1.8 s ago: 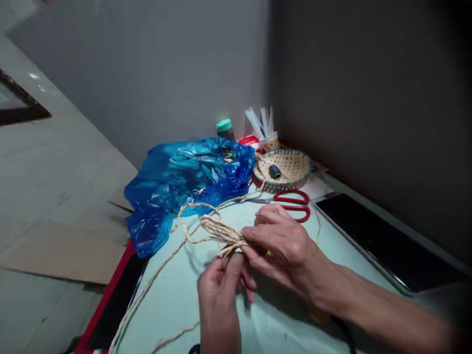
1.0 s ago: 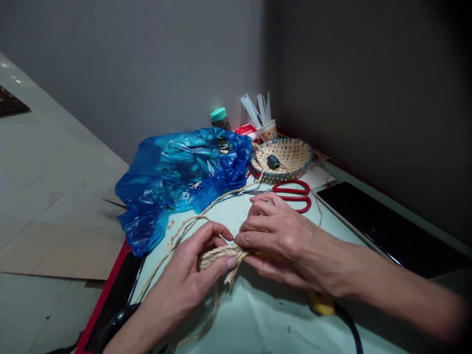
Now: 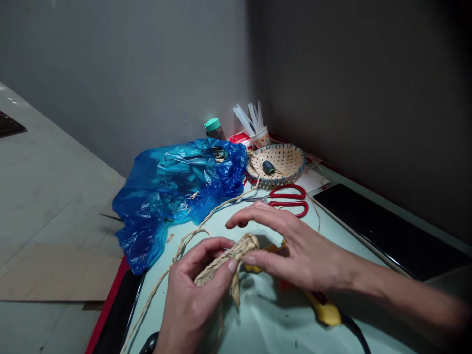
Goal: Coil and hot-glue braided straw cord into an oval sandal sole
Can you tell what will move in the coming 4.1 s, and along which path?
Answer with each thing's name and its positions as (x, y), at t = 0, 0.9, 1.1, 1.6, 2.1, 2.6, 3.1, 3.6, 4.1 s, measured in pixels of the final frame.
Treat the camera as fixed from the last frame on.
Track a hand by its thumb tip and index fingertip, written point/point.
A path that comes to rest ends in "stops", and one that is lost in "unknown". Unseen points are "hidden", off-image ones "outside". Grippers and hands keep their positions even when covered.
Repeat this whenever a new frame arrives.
coiled braided straw cord: (226, 259) (216, 252) (217, 251) (235, 265) (241, 271) (233, 265) (232, 273) (236, 275) (239, 281)
left hand: (235, 252)/(229, 247) (222, 247)/(213, 240) (224, 247)/(215, 240) (230, 246)/(231, 235) (245, 252)/(244, 251) (227, 237)/(227, 231) (231, 246)/(232, 244) (240, 251)/(243, 241) (234, 250)/(231, 240)
right hand: (245, 256)/(231, 229) (236, 245)/(277, 262) (239, 226)/(250, 252) (248, 248)/(235, 217) (248, 243)/(232, 201) (247, 253)/(240, 254) (247, 254)/(239, 264) (243, 241)/(247, 247) (243, 238)/(235, 229)

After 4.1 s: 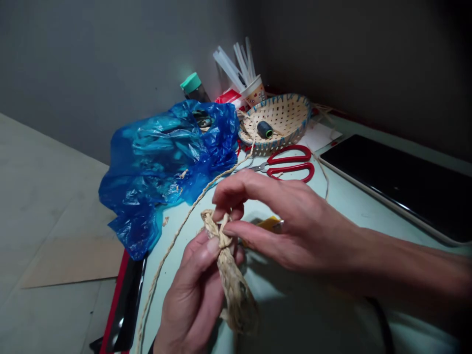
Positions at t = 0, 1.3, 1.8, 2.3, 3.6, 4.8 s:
coiled braided straw cord: (229, 269) (181, 269) (160, 285) (182, 275) (167, 259) hidden
red-handled scissors: (280, 165) (280, 165) (280, 165) hidden (294, 173) (218, 263)
left hand: (224, 233)/(222, 220) (163, 231)/(162, 228) (143, 240)/(156, 237) (166, 233)/(174, 229) (149, 225)/(139, 227) unknown
right hand: (231, 219)/(218, 210) (345, 227)/(311, 233) unknown

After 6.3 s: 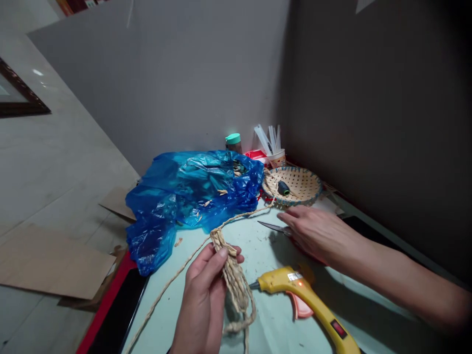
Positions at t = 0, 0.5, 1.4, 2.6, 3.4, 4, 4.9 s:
coiled braided straw cord: (233, 275) (231, 276) (238, 264) hidden (270, 269) (264, 274) (267, 274)
red-handled scissors: (286, 231) (305, 236) stops
left hand: (228, 245)/(228, 244) (238, 247)/(236, 252) (255, 261)/(256, 260) unknown
right hand: (288, 226)/(286, 228) (223, 201)/(223, 193) (223, 199)/(222, 191) (146, 286)/(147, 278) (285, 268)/(277, 259) (282, 267)/(274, 264) (286, 276)/(283, 283)

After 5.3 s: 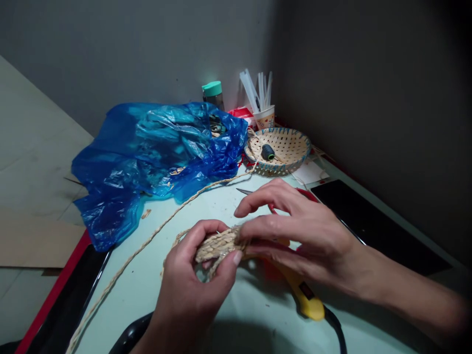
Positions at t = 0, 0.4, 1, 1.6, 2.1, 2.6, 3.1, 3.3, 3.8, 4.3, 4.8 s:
coiled braided straw cord: (227, 243) (228, 244) (229, 244) (232, 243) (231, 250) (228, 252) (228, 257) (227, 259) (231, 224) (239, 215) (224, 215)
left hand: (236, 251)/(228, 236) (226, 250)/(224, 238) (234, 251)/(230, 236) (229, 248)/(235, 236) (223, 254)/(233, 247) (223, 253)/(232, 244) (231, 256)/(235, 255) (234, 257)/(236, 261) (193, 236)/(191, 233) unknown
right hand: (253, 247)/(242, 242) (248, 248)/(238, 232) (248, 249)/(238, 237) (247, 251)/(236, 241) (244, 253)/(238, 250) (244, 251)/(242, 252) (248, 257)/(248, 264) (247, 258)/(249, 266) (266, 231)/(254, 234) (270, 229)/(258, 228) (250, 242)/(238, 225)

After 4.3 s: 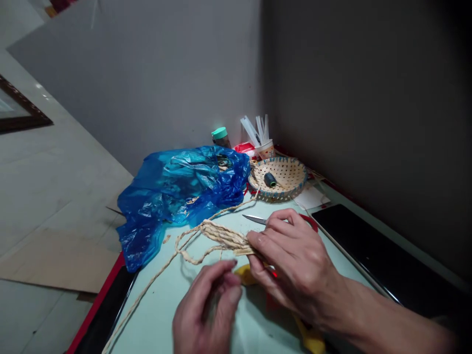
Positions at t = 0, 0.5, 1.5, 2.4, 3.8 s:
coiled braided straw cord: (232, 239) (223, 239) (222, 247) (222, 245) (221, 250)
right hand: (254, 251)/(247, 250) (244, 263)/(234, 248) (233, 266)/(235, 273) (224, 263)/(231, 273) (237, 276)/(237, 286)

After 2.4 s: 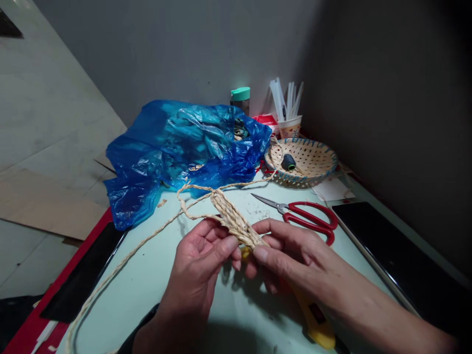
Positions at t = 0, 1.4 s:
left hand: (241, 235)/(237, 229) (241, 248)/(222, 235)
right hand: (243, 243)/(246, 255) (252, 259)/(247, 268)

